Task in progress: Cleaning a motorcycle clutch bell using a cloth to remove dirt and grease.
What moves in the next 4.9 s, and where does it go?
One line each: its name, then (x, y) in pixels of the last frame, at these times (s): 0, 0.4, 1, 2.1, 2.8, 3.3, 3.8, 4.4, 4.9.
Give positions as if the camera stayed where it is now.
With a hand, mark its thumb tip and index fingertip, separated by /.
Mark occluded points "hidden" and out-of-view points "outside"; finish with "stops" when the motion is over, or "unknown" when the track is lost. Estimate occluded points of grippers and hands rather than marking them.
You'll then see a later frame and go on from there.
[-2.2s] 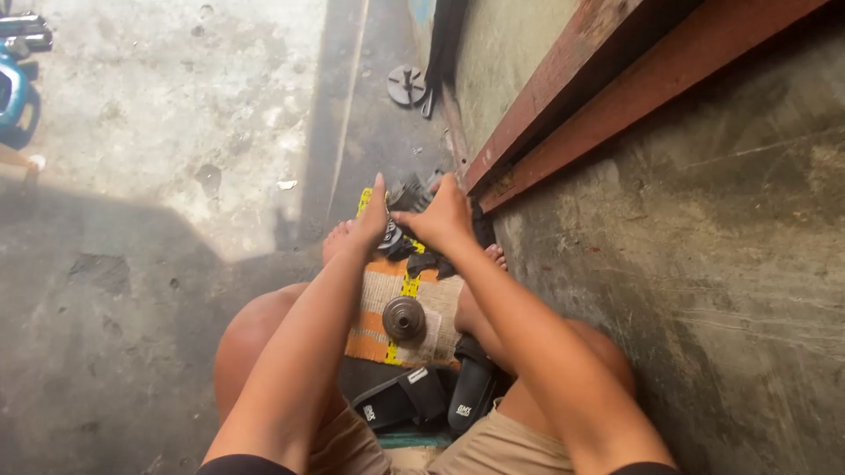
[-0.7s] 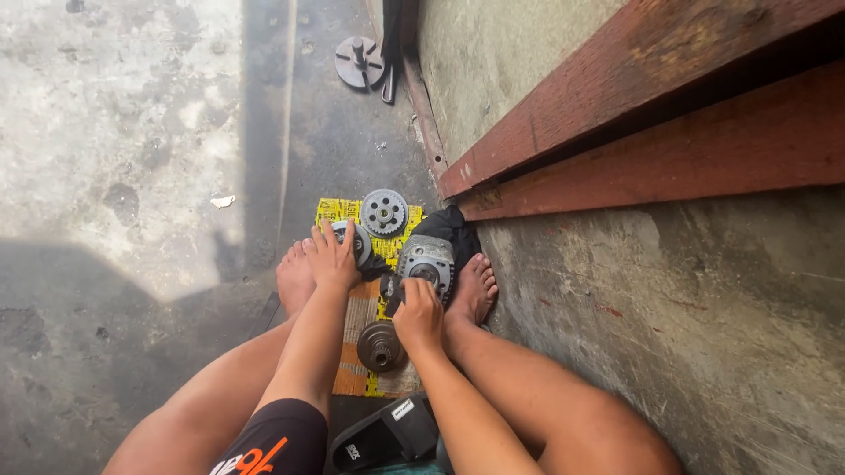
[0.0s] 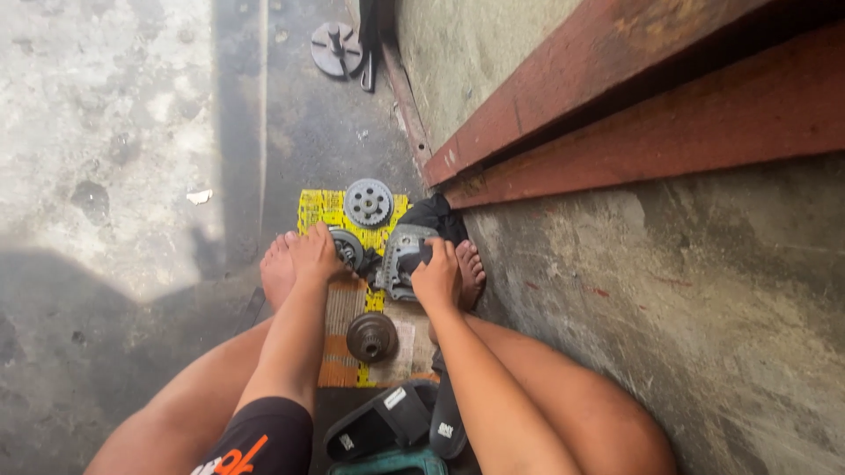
round metal clutch assembly: (339, 251) (340, 262) (355, 234) (452, 270) (471, 322) (469, 336) (463, 282) (473, 358) (491, 316)
small black cloth: (415, 260) (409, 270) (455, 236) (529, 249) (528, 245) hidden hidden hidden (541, 243)
left hand: (338, 252)/(325, 235) (350, 273)/(324, 254) (373, 218)/(336, 202) (405, 171)/(430, 174) (473, 230)/(434, 225) (479, 217)/(450, 225) (464, 192)/(445, 181) (488, 230)/(472, 226) (429, 174)/(449, 179)
right hand: (426, 263)/(425, 247) (424, 252)/(428, 242) (452, 227)/(450, 216) (505, 284)/(589, 228) (531, 254)/(487, 235) (510, 236)/(460, 249) (527, 228)/(495, 211) (501, 250)/(465, 263) (539, 243)/(503, 232)

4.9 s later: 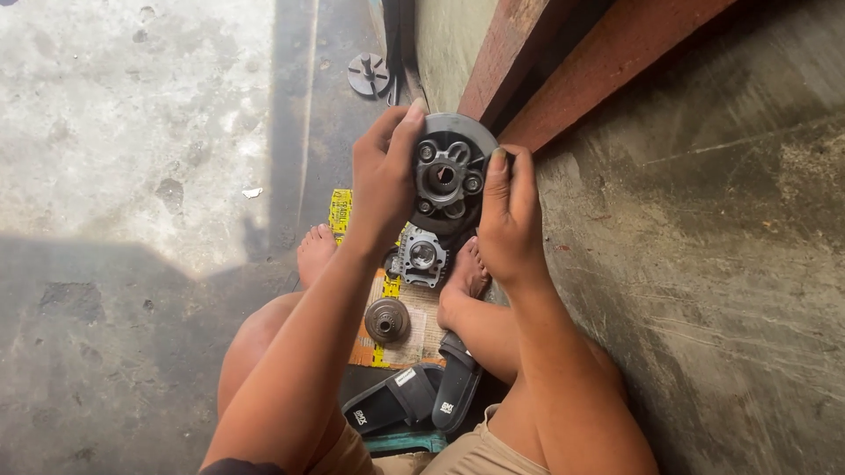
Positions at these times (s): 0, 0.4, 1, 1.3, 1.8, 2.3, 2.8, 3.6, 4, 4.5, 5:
round metal clutch assembly: (445, 175) (421, 191) (426, 193) (425, 201) (421, 201) (400, 194) (425, 221) (427, 223) (418, 216) (420, 223) (423, 221)
small black cloth: (504, 164) (475, 175) (490, 177) (504, 164) (476, 178) (455, 179) (452, 162) (460, 182) (465, 186) (468, 193) (463, 178)
left hand: (417, 109)/(437, 122) (409, 117)/(424, 143) (390, 133)/(415, 145) (393, 141)/(418, 163) (390, 144)/(412, 170) (379, 122)/(394, 159) (419, 148)/(429, 186) (437, 156)/(441, 174) (421, 144)/(426, 166) (424, 153)/(433, 175) (428, 151)/(434, 177)
right hand: (498, 158)/(479, 162) (496, 159)/(465, 195) (514, 157)/(467, 164) (500, 161)/(506, 153) (488, 176)/(461, 165) (465, 180)/(447, 179) (464, 184)/(435, 178) (457, 197)/(456, 171) (455, 208)/(443, 163) (463, 215)/(455, 177) (456, 196)/(454, 163)

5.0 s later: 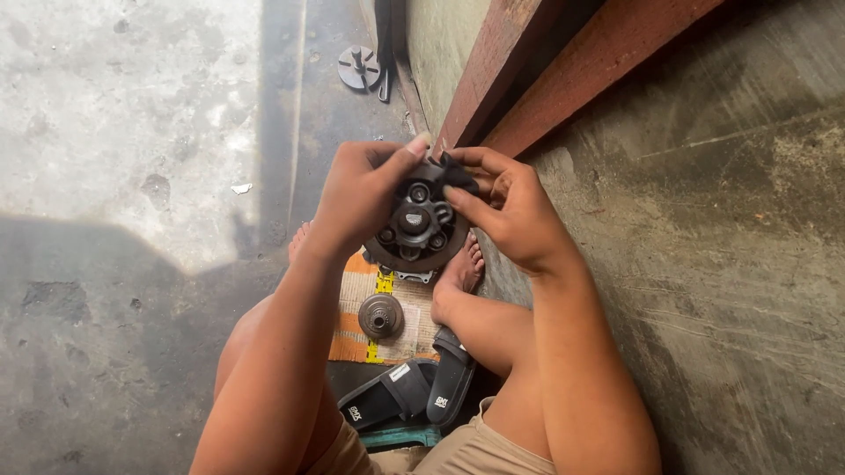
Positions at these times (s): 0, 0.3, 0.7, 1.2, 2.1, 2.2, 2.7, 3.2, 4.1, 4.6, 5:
round metal clutch assembly: (415, 218) (405, 210) (412, 217) (425, 196) (420, 233) (421, 230) (430, 179) (424, 211) (427, 213) (436, 218) (425, 204)
small black cloth: (454, 174) (451, 185) (450, 176) (468, 158) (449, 185) (455, 180) (484, 152) (477, 160) (464, 174) (470, 171) (458, 159)
left hand: (419, 146)/(425, 173) (398, 134)/(409, 162) (419, 142)/(424, 168) (392, 108)/(418, 146) (415, 127)/(433, 179) (401, 116)/(430, 173) (394, 98)/(427, 126) (443, 134)/(449, 170) (441, 147)/(444, 162) (474, 195)/(462, 163) (439, 151)/(433, 147)
right hand: (447, 193)/(445, 159) (455, 229)/(444, 138) (446, 193)/(439, 160) (463, 160)/(453, 161) (433, 191)/(432, 188) (439, 182)/(434, 186) (478, 149)/(469, 156) (452, 164)/(447, 177) (444, 174)/(450, 172) (485, 146)/(496, 141) (494, 165)/(506, 138)

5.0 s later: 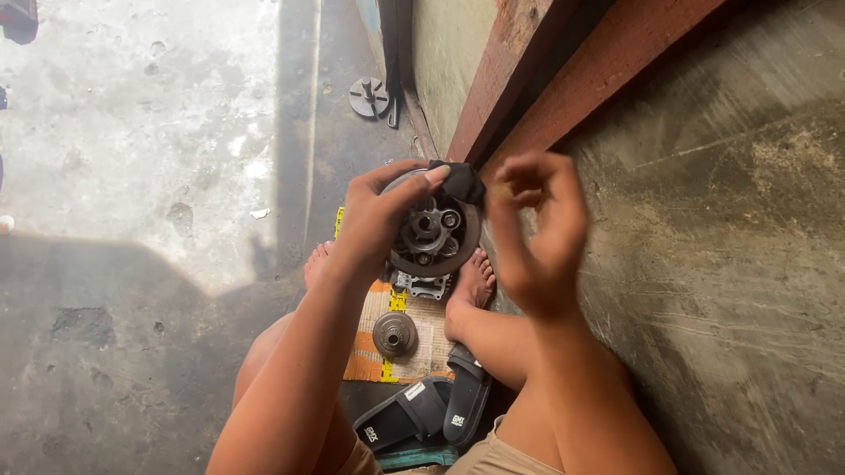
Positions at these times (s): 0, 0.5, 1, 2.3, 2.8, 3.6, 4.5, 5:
round metal clutch assembly: (430, 224) (438, 242) (445, 230) (431, 216) (418, 215) (425, 217) (413, 207) (415, 214)
small black cloth: (461, 182) (467, 197) (474, 180) (458, 168) (441, 157) (447, 165) (436, 166) (439, 176)
left hand: (443, 175)/(438, 171) (435, 193)/(442, 191) (446, 171)/(451, 174) (437, 161)/(427, 162) (402, 161)/(416, 156) (424, 162)/(426, 162) (411, 146)/(412, 156) (424, 154)/(427, 166)
right hand: (494, 187)/(505, 162) (478, 335)/(467, 328) (478, 275)/(483, 280) (439, 430)/(424, 418) unknown

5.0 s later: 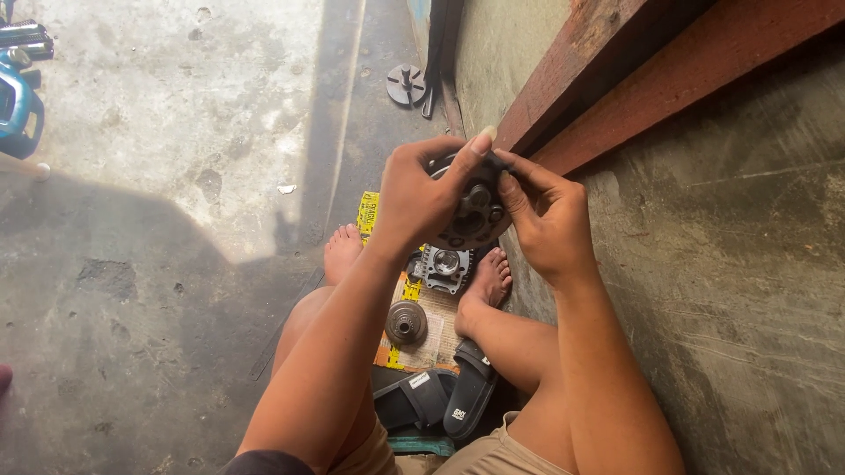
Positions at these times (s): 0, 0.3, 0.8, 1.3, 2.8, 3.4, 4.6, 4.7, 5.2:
round metal clutch assembly: (467, 201) (463, 206) (462, 168) (450, 176) (456, 175) (447, 166) (448, 169) (448, 174) (441, 174)
small black cloth: (495, 165) (492, 162) (491, 177) (475, 172) (482, 186) (475, 185) (479, 195) (481, 200) (475, 181)
left hand: (489, 141)/(485, 154) (465, 126)/(470, 154) (449, 108)/(463, 124) (430, 129)/(449, 140) (446, 129)/(467, 145) (430, 114)/(456, 136) (436, 122)/(466, 116) (439, 128)/(464, 113) (430, 138)/(452, 107)
right hand: (501, 178)/(490, 159) (499, 175)/(482, 165) (475, 182)/(503, 147) (490, 181)/(463, 156) (439, 209)/(468, 162) (441, 204)/(464, 170) (436, 225)/(473, 163) (435, 227)/(480, 152) (466, 195)/(478, 148)

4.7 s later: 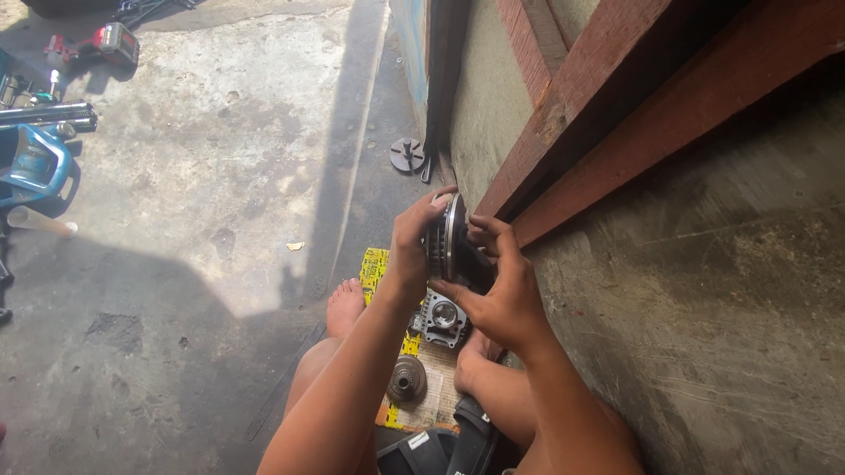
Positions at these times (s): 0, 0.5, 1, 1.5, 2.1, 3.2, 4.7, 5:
small black cloth: (477, 263) (471, 246) (509, 222) (479, 238) (536, 246) (518, 242) (475, 241) (474, 240)
left hand: (440, 202)/(461, 189) (432, 210)/(451, 183) (421, 197)/(445, 187) (450, 208)/(464, 192) (431, 200)/(469, 193) (438, 197)/(463, 191) (447, 209)/(465, 188) (442, 208)/(465, 193)
right hand: (436, 286)/(475, 221) (463, 258)/(473, 218) (513, 237)/(527, 218) (475, 259)/(492, 229) (576, 232)/(573, 229) (550, 226)/(536, 224) (480, 254)/(482, 221) (478, 254)/(479, 226)

